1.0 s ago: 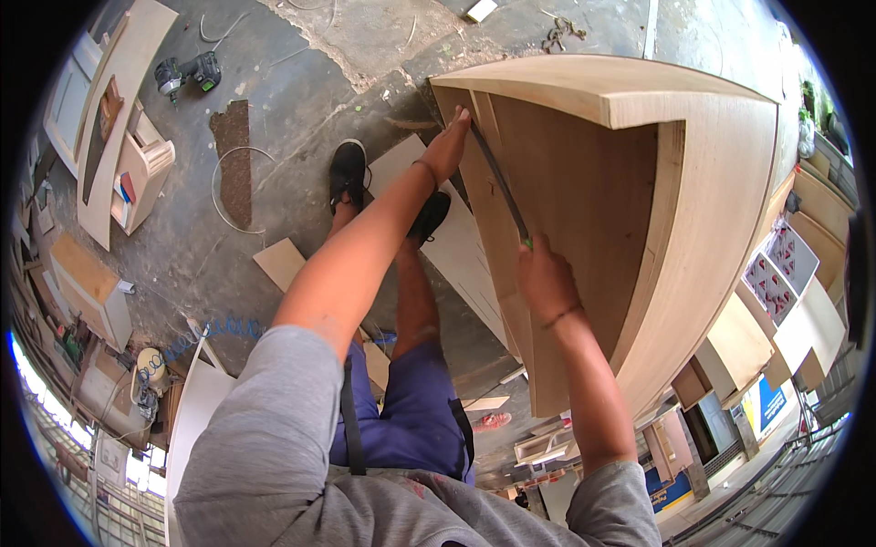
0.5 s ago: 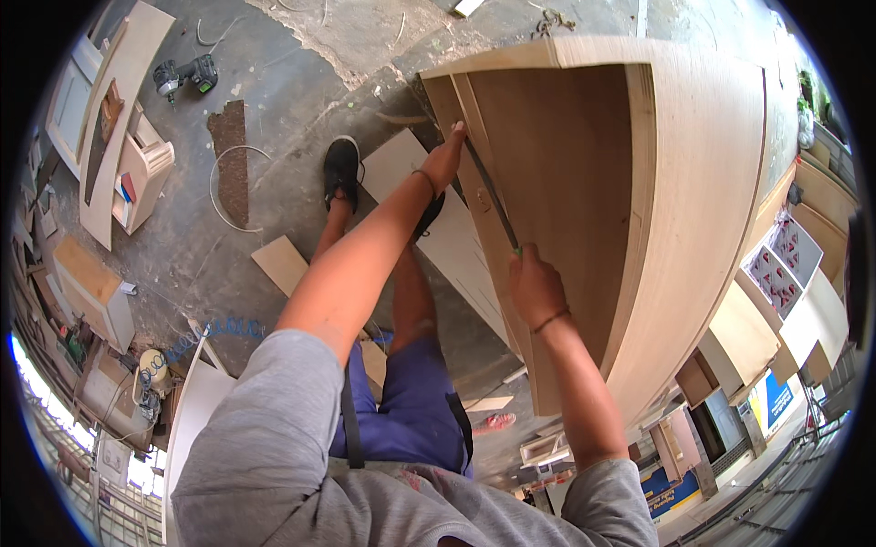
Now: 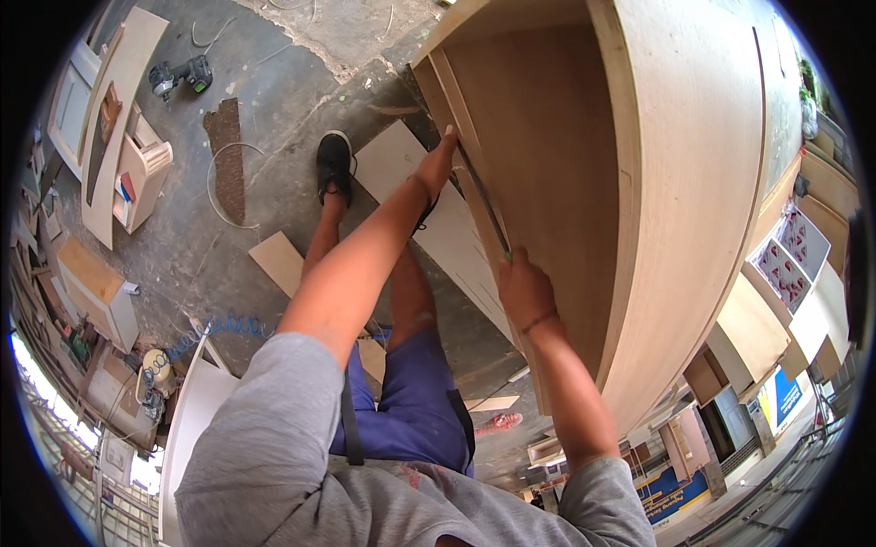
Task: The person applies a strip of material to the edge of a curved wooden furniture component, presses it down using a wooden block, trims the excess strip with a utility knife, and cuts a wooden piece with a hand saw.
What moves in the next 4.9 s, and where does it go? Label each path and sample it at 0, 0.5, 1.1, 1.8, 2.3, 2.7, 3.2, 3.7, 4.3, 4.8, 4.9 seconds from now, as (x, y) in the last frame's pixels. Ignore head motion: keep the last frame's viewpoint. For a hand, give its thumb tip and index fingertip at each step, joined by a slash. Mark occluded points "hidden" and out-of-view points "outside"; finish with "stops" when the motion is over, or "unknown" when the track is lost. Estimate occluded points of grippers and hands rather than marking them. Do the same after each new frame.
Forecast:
metal file with green handle: (485, 200) (484, 212) (502, 242) (510, 277) (509, 282) (507, 289) (517, 316) (519, 323) (526, 344) (530, 355) (529, 352)
left hand: (446, 128)/(456, 135) (451, 144)/(458, 146) (458, 174)/(476, 170) (478, 219)/(484, 208) (485, 234)/(487, 220) (486, 242)/(488, 232) (491, 271)/(495, 260) (501, 284)/(497, 272) (511, 308)/(509, 293) (514, 323)/(513, 307) (516, 323)/(514, 305)
right hand: (503, 264)/(514, 260) (505, 274)/(515, 273) (523, 304)/(528, 294) (532, 336)/(529, 319) (528, 339)/(526, 325) (527, 340)/(524, 328) (532, 362)/(532, 348) (536, 365)/(533, 354) (539, 383)/(538, 373) stops

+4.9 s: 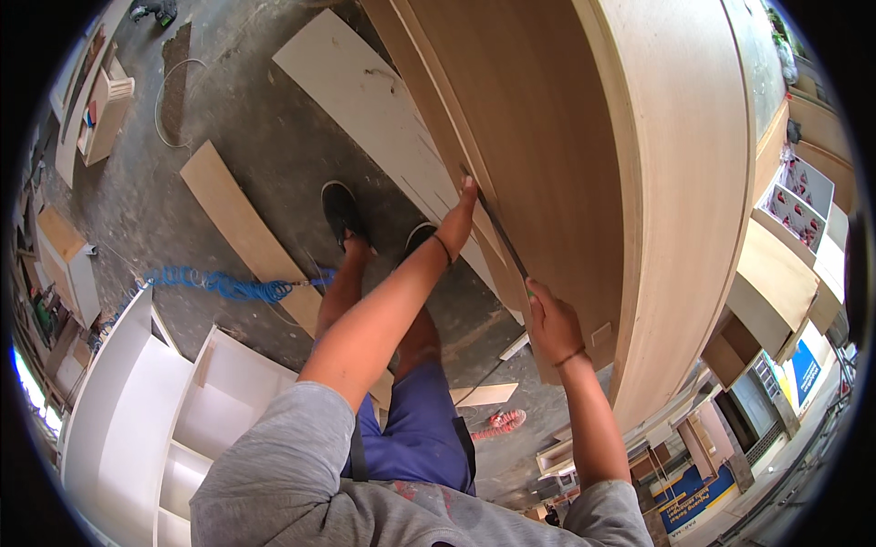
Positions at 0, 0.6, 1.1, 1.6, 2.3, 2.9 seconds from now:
metal file with green handle: (502, 235) (505, 258) (504, 275) (513, 302) (513, 304) (521, 314)
left hand: (470, 178)/(473, 180) (476, 202)/(477, 198) (455, 236)/(473, 219) (463, 249)/(487, 242) (482, 253)/(495, 255) (497, 265)/(511, 266)
right hand: (533, 299)/(530, 281) (530, 313)/(526, 299) (534, 336)/(530, 321) (537, 356)/(532, 339) (533, 356)/(529, 343) (540, 367)/(537, 354)

